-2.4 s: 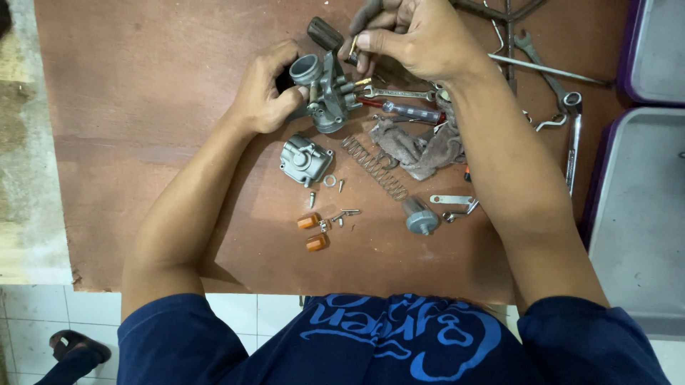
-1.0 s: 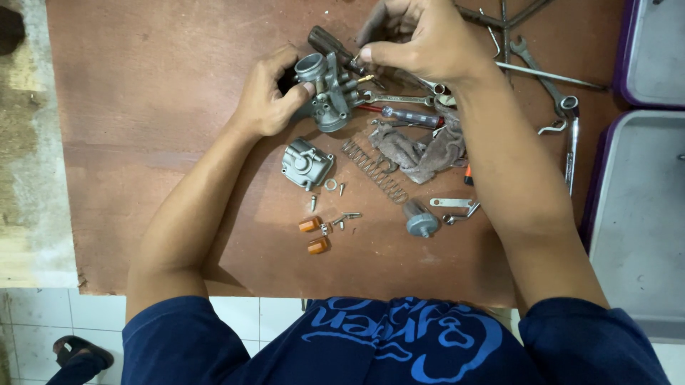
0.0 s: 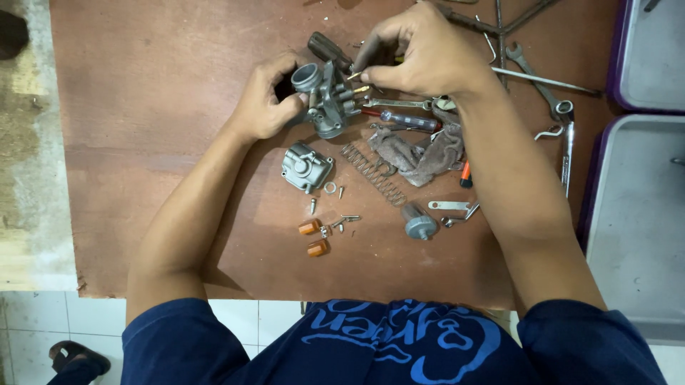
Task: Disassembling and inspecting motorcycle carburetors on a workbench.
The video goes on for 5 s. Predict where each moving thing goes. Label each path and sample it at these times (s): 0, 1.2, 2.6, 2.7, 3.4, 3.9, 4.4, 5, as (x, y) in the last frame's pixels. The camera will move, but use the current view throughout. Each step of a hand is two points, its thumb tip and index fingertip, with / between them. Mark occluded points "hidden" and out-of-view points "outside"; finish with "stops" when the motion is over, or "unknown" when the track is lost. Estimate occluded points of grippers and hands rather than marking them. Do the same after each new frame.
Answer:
red-shaft screwdriver with clear handle: (402, 119) (402, 119) (402, 119) (402, 119) (402, 119) (402, 119) (381, 111) (410, 65)
right hand: (372, 74)/(360, 63) (360, 79)/(352, 73) (359, 79)/(353, 77) (361, 79)/(351, 75) (359, 83)/(353, 77) (386, 70)/(387, 61) (403, 119)/(407, 94) (429, 69)/(407, 52)

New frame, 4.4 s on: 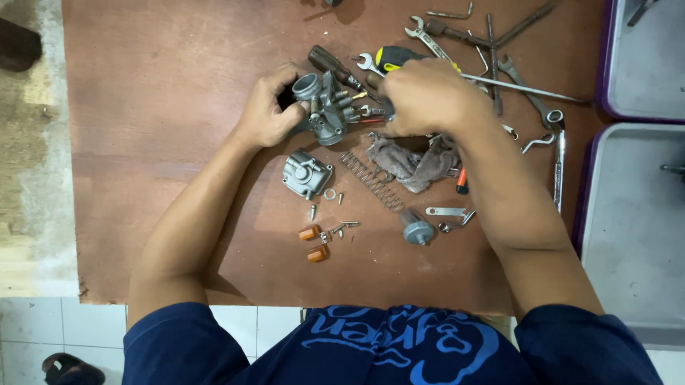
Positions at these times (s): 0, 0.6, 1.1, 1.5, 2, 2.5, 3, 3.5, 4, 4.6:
red-shaft screwdriver with clear handle: (377, 121) (402, 76) (399, 72) (398, 74) (398, 75) (396, 79) (395, 81) (398, 80) (393, 89) (372, 98)
right hand: (399, 129)/(402, 106) (421, 80)/(400, 65) (415, 76)/(392, 60) (411, 81)/(389, 62) (410, 82)/(389, 66) (411, 88)/(394, 76) (408, 90)/(394, 80) (408, 89)/(391, 74) (408, 103)/(397, 81) (390, 100)/(373, 85)

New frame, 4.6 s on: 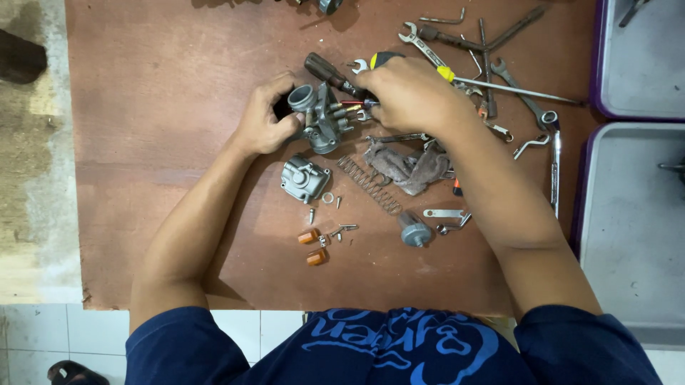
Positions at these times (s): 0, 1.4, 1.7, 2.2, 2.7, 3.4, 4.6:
grey metal carburetor body: (318, 117) (319, 102) (318, 109) (311, 116) (311, 116) (315, 108) (316, 112)
red-shaft screwdriver with clear handle: (369, 104) hidden hidden hidden (378, 118) stops
orange twin carburetor float: (315, 247) (315, 247) (315, 247) (315, 247) (315, 247) (314, 238) (328, 185)
left hand: (301, 120)/(306, 102) (289, 126)/(303, 65) (266, 99)/(287, 47) (282, 110)/(304, 76) (290, 114)/(309, 93) (292, 103)/(312, 86) (293, 108)/(313, 90)
right hand: (387, 106)/(371, 92) (329, 132)/(326, 74) (327, 136)/(321, 80) (323, 146)/(305, 83) (354, 130)/(339, 84) (330, 242)/(319, 216) (339, 202)/(326, 164)

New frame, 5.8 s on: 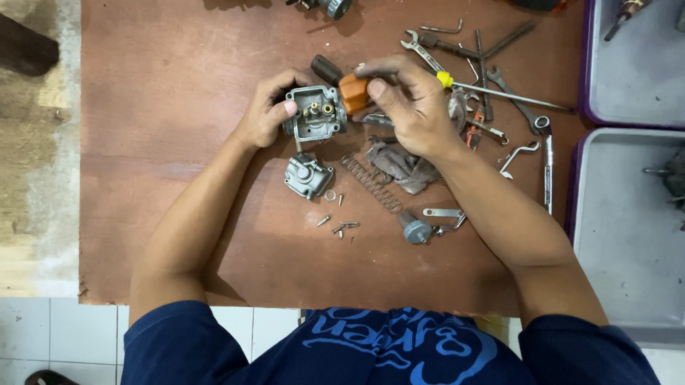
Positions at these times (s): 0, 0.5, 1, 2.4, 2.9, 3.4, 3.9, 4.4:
orange twin carburetor float: (355, 94) (360, 104) (359, 189) hidden (356, 192) (357, 192) (360, 195) (374, 206)
small metal float needle valve: (340, 234) (340, 234) (340, 234) (341, 217) hidden hidden hidden hidden
right hand: (369, 90)/(359, 71) (366, 122)/(364, 82) (369, 195)/(351, 188) (352, 216)/(343, 219) (360, 185)/(353, 180) (379, 183)/(371, 181) (378, 185)/(370, 183) (382, 179)/(374, 174)

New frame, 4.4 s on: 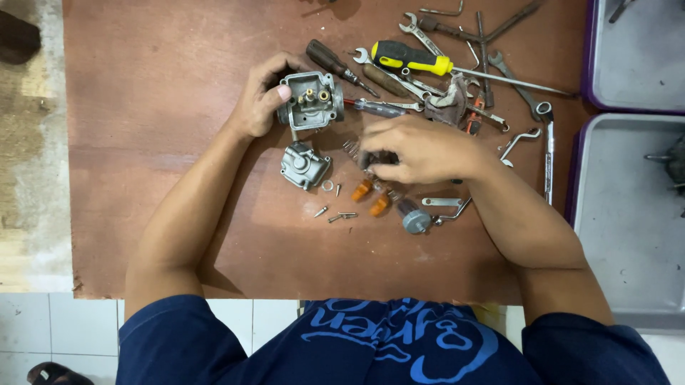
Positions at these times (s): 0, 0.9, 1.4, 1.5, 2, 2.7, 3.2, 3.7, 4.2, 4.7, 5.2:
orange twin carburetor float: (371, 197) (367, 206) (364, 145) (365, 140) (357, 106) (332, 93) (339, 83) (329, 82) (298, 53) (310, 56) (328, 70)
small metal float needle valve: hidden hidden hidden hidden hidden hidden hidden hidden (380, 39) (355, 58) (357, 54)
left hand: (288, 94)/(306, 75) (280, 88)/(305, 70) (231, 48)/(283, 42) (220, 39)/(276, 36) (213, 43)/(271, 18) (213, 50)/(309, 7) (273, 50)/outside (329, 31)/outside outside (282, 10)/outside (324, 41)/outside
right hand: (379, 169)/(370, 164) (366, 199)/(363, 196) (370, 136)/(363, 128) (372, 130)/(367, 124) (365, 82)/(366, 83) (340, 73)/(336, 71) (350, 72)/(350, 58) (363, 64)/(364, 54) (386, 49)/(392, 45) (368, 68)/(364, 57) (370, 66)/(371, 57)

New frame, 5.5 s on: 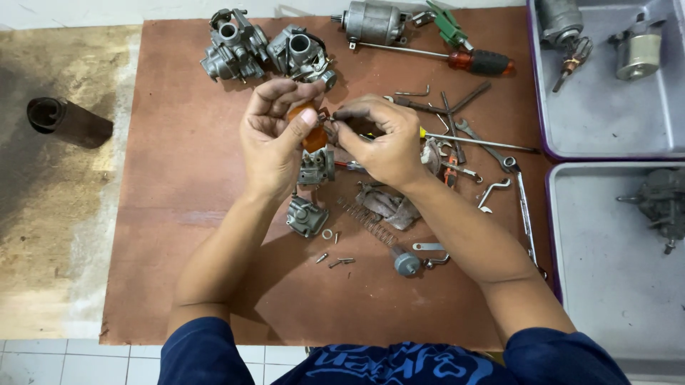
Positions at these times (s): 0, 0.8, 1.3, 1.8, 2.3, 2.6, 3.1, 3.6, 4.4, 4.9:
orange twin carburetor float: (310, 126) (315, 125) (317, 126) (316, 126) (316, 128) (316, 128) (317, 129) (308, 156) (306, 166) (305, 166)
left hand: (313, 112)/(290, 83) (333, 121)/(304, 96) (334, 120)/(305, 96) (333, 121)/(304, 96) (329, 117)/(300, 94) (329, 120)/(300, 96) (313, 125)/(305, 88) (268, 97)/(273, 72) (271, 100)/(278, 74) (276, 101)/(279, 75)
right hand: (337, 121)/(336, 119) (340, 124)/(344, 120) (336, 121)/(340, 122) (334, 123)/(339, 126) (350, 115)/(340, 112) (344, 110)/(338, 105) (334, 119)/(334, 114) (326, 158)/(324, 152) (325, 171)/(326, 168) (324, 173)/(325, 166)

